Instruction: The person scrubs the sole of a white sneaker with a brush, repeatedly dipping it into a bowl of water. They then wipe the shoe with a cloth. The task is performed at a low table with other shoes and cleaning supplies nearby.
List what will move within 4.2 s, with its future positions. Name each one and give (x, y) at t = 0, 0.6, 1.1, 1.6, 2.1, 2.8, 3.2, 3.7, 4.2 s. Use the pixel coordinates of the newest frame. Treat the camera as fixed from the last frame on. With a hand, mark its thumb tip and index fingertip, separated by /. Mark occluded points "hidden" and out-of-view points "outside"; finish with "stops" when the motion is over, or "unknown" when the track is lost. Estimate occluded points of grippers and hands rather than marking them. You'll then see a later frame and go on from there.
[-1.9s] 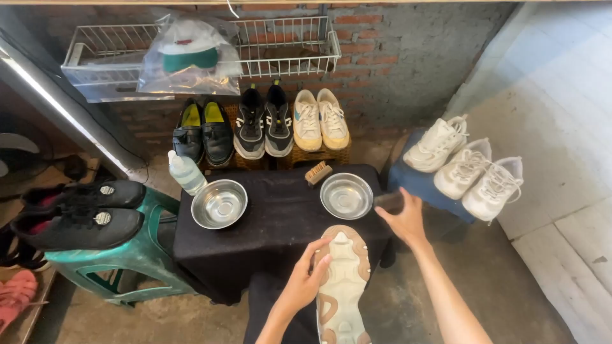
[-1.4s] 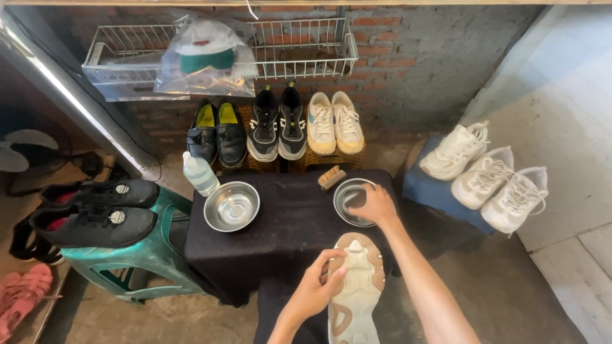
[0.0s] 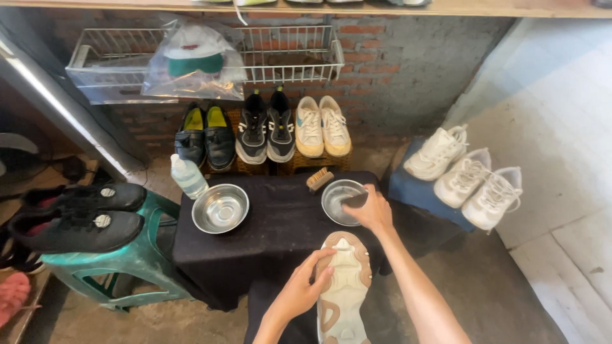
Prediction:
white sneaker with tan and cream sole: (343, 293) (347, 298) (348, 305) (347, 309) (347, 311) (354, 302) stops
dark brown scrubbing brush: (355, 201) (363, 198) (386, 232) (375, 275) (379, 278) (367, 317) (391, 279) (380, 289) (357, 311)
left hand: (331, 268)/(338, 253) (336, 271)/(342, 250) (338, 270)/(344, 249) (334, 270)/(341, 245) (335, 273)/(341, 249) (340, 263)/(346, 240) (343, 264)/(348, 238) stops
right hand: (342, 206)/(363, 189) (349, 202)/(373, 189) (382, 243)/(391, 213) (362, 297)/(376, 255) (373, 296)/(379, 256) outside/(358, 297) (380, 296)/(395, 257) (371, 301)/(382, 263) (344, 337)/(368, 276)

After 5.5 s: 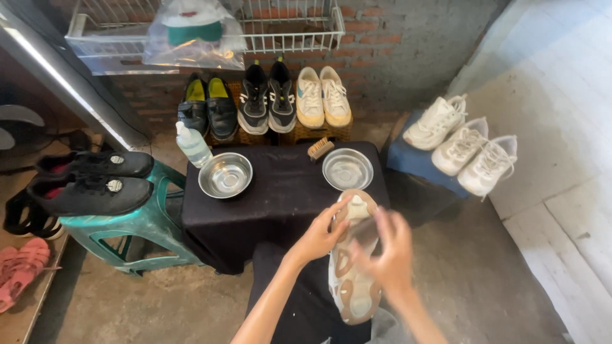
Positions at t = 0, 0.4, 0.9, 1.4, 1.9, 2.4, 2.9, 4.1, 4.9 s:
dark brown scrubbing brush: (363, 232) (352, 257) (359, 253) (365, 229) (377, 201) (364, 234) (365, 228) (387, 204) (372, 204)
right hand: (354, 243)/(378, 211) (342, 279)/(351, 231) (356, 279)/(344, 230) (359, 258)/(355, 203) (370, 224)/(377, 172) (365, 260)/(351, 208) (361, 248)/(357, 200) (371, 209)/(407, 185) (359, 221)/(377, 174)

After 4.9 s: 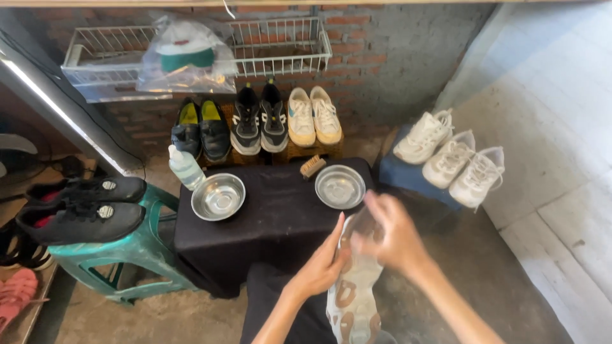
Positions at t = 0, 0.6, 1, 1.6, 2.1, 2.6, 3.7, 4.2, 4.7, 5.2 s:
dark brown scrubbing brush: (363, 222) (370, 256) (385, 228) (376, 244) (387, 243) (369, 269) (380, 272) (378, 288) (384, 259) (377, 257)
left hand: (347, 250)/(342, 214) (343, 248)/(349, 222) (342, 250)/(349, 222) (340, 246)/(344, 220) (340, 247)/(344, 219) (336, 247)/(348, 229) (341, 248)/(352, 226) (339, 247)/(350, 225) (338, 247)/(349, 221) (343, 247)/(353, 223)
right hand: (350, 240)/(367, 192) (362, 281)/(363, 228) (374, 250)/(387, 201) (363, 253)/(396, 222) (374, 260)/(397, 219) (358, 288)/(367, 241) (393, 294)/(363, 254) (393, 314)/(359, 268) (380, 280)/(382, 232) (371, 280)/(375, 233)

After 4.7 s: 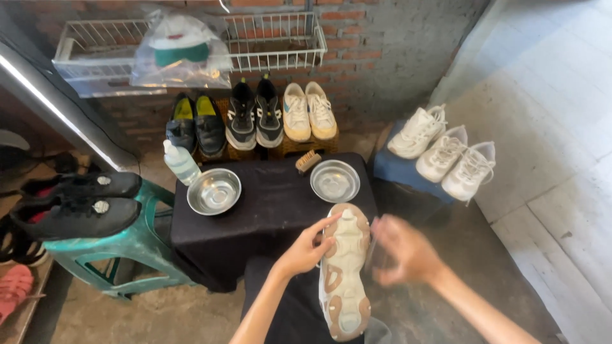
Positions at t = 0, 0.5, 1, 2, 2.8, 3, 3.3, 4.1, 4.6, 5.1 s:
dark brown scrubbing brush: (378, 251) (371, 249) (344, 275) (356, 266) (357, 264) (365, 264) (369, 267) (353, 291) (351, 295) (355, 269)
left hand: (333, 239)/(343, 215) (337, 240)/(348, 216) (334, 241)/(345, 215) (334, 237)/(342, 213) (339, 249)/(342, 215) stops
right hand: (374, 272)/(376, 225) (365, 272)/(369, 226) (338, 298)/(334, 251) (342, 278)/(377, 239) (344, 274)/(380, 238) (352, 275)/(381, 237) (355, 276)/(382, 241) (348, 308)/(359, 262) (343, 314)/(356, 266) (343, 282)/(370, 240)

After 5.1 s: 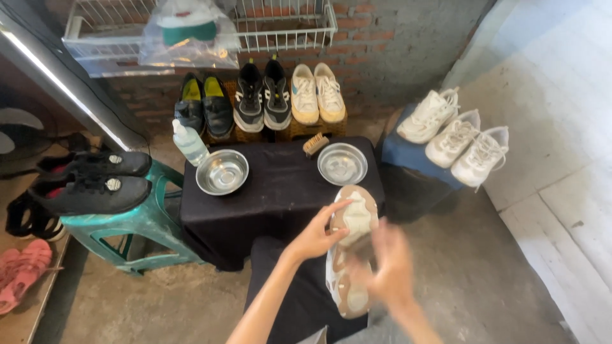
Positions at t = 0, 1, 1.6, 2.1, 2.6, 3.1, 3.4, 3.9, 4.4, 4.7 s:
white sneaker with tan and cream sole: (351, 250) (353, 251) (352, 251) (354, 250) (350, 249) (347, 251) (342, 241) (345, 246) (343, 229) (344, 230)
dark brown scrubbing brush: (361, 248) (367, 228) (352, 255) (380, 244) (355, 257) (357, 251) (356, 257) (363, 254) (355, 253) (355, 245)
left hand: (347, 231)/(353, 201) (351, 224)/(350, 194) (349, 227)/(352, 198) (348, 227)/(355, 205) (348, 232)/(351, 205) (340, 231)/(345, 200) (330, 220)/(328, 193) (340, 232)/(338, 208) (338, 217)/(338, 191) (338, 217)/(340, 190)
right hand: (348, 261)/(376, 221) (351, 240)/(385, 205) (342, 271)/(363, 234) (362, 253)/(397, 221) (344, 273)/(365, 230) (346, 266)/(369, 223) (345, 274)/(364, 228) (349, 269)/(369, 224) (347, 270)/(348, 232) (345, 259)/(349, 226)

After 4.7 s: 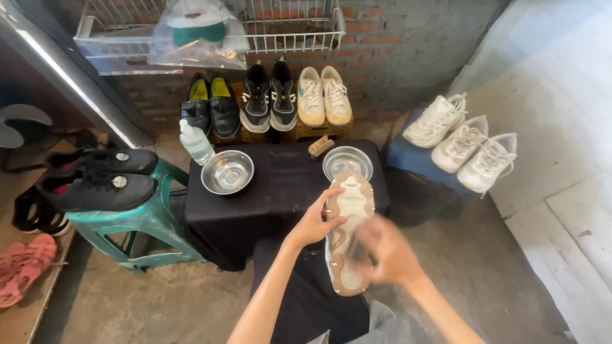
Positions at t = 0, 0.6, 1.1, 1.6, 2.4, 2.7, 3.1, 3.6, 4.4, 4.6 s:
dark brown scrubbing brush: (361, 247) (345, 283) (344, 303) (358, 245) (340, 296) (346, 315) (370, 268) (360, 306) (376, 302) (380, 267)
left hand: (343, 219)/(347, 192) (347, 217)/(351, 189) (349, 217)/(353, 188) (349, 214)/(352, 183) (350, 217)/(354, 185) (346, 213)/(348, 182) (347, 214)/(349, 183) (347, 217)/(350, 186) (352, 218)/(353, 181) (355, 218)/(358, 180)
right hand: (350, 261)/(354, 229) (348, 305)/(334, 263) (348, 323)/(330, 285) (346, 261)/(359, 222) (342, 320)/(323, 275) (351, 329)/(330, 291) (359, 280)/(372, 246) (367, 329)/(349, 288) (383, 320)/(358, 287) (379, 290)/(365, 248)

